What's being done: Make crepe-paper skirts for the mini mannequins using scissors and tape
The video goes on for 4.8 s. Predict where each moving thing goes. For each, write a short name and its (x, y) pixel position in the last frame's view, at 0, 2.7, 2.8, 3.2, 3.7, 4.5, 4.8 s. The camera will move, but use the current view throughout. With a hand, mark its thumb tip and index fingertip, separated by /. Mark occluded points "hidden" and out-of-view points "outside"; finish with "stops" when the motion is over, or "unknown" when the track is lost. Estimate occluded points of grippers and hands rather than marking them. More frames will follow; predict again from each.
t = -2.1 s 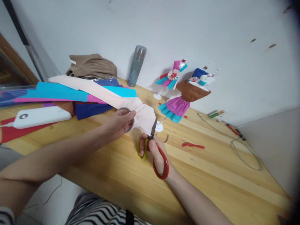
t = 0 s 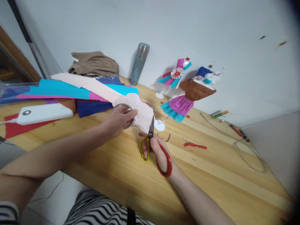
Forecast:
scissors with red and yellow handles: (151, 140) (144, 158) (146, 159) (157, 141) stops
roll of tape: (124, 116) (126, 123) (125, 122) (123, 113) (125, 115) (126, 120) (126, 119)
left hand: (141, 111)/(137, 113) (138, 112)/(139, 117) (138, 111)/(139, 115) (137, 104)/(133, 110) (139, 108)/(138, 113) (141, 114)/(139, 118) (141, 114)/(139, 117)
right hand: (151, 137)/(139, 138) (140, 155)/(137, 137) (141, 155)/(139, 138) (154, 140)/(145, 137) (154, 139)/(145, 139) (156, 139)/(144, 139) (157, 138)/(145, 139)

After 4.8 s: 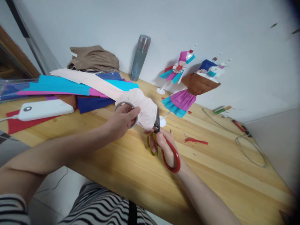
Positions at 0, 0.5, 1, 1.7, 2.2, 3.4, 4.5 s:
pleated pale pink crepe-paper skirt: (145, 109) (145, 108) (145, 107) (146, 110) (146, 109) (145, 109) (138, 106)
left hand: (142, 108)/(140, 112) (142, 107)/(139, 112) (146, 108)/(137, 113) (148, 115)/(145, 117) (148, 114)/(144, 117) (146, 112)/(141, 116) (133, 103)/(134, 102)
right hand: (157, 132)/(145, 134) (157, 132)/(147, 136) (157, 131)/(147, 138) (158, 133)/(148, 141) (159, 131)/(147, 138) (159, 132)/(145, 138) unknown

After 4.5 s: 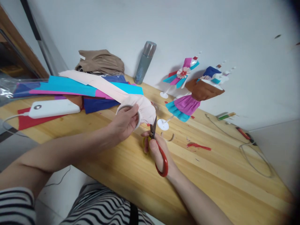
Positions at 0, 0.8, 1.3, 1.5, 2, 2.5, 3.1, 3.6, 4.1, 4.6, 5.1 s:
left hand: (138, 105)/(140, 105) (138, 105)/(139, 106) (138, 106)/(140, 107) (139, 106)/(140, 108) (142, 106)/(140, 111) (143, 109)/(143, 113) (143, 111)/(143, 113) (144, 110)/(143, 114) (143, 111)/(141, 114) (144, 109)/(141, 113) (148, 113)/(144, 116)

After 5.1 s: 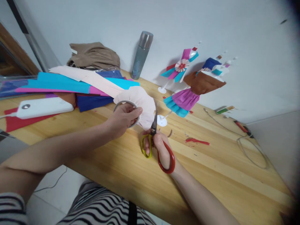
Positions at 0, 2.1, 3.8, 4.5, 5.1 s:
pleated pale pink crepe-paper skirt: (144, 107) (148, 112) stops
left hand: (144, 109)/(140, 113) (149, 115)/(143, 119) (148, 122)/(142, 123) (148, 121)/(141, 121) (147, 121)/(144, 121)
right hand: (155, 134)/(144, 137) (158, 133)/(150, 148) (160, 133)/(150, 145) unknown

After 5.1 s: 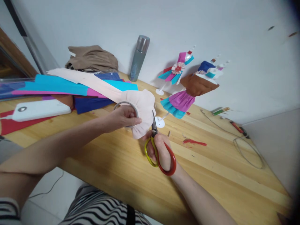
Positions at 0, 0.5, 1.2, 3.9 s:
pleated pale pink crepe-paper skirt: (144, 112) (145, 115) (145, 113) (143, 120)
left hand: (144, 123)/(141, 123) (143, 127)/(141, 128) (142, 127)/(141, 128) (139, 134)/(135, 133)
right hand: (156, 134)/(144, 140) (156, 135)/(147, 146) (156, 136)/(146, 147) (157, 135)/(151, 152)

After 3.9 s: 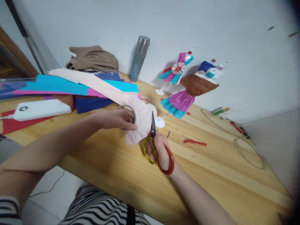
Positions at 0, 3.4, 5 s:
left hand: (139, 133)/(135, 132) (141, 118)/(131, 123) (143, 116)/(129, 117)
right hand: (156, 135)/(151, 151) (154, 135)/(143, 141) (154, 135)/(142, 137)

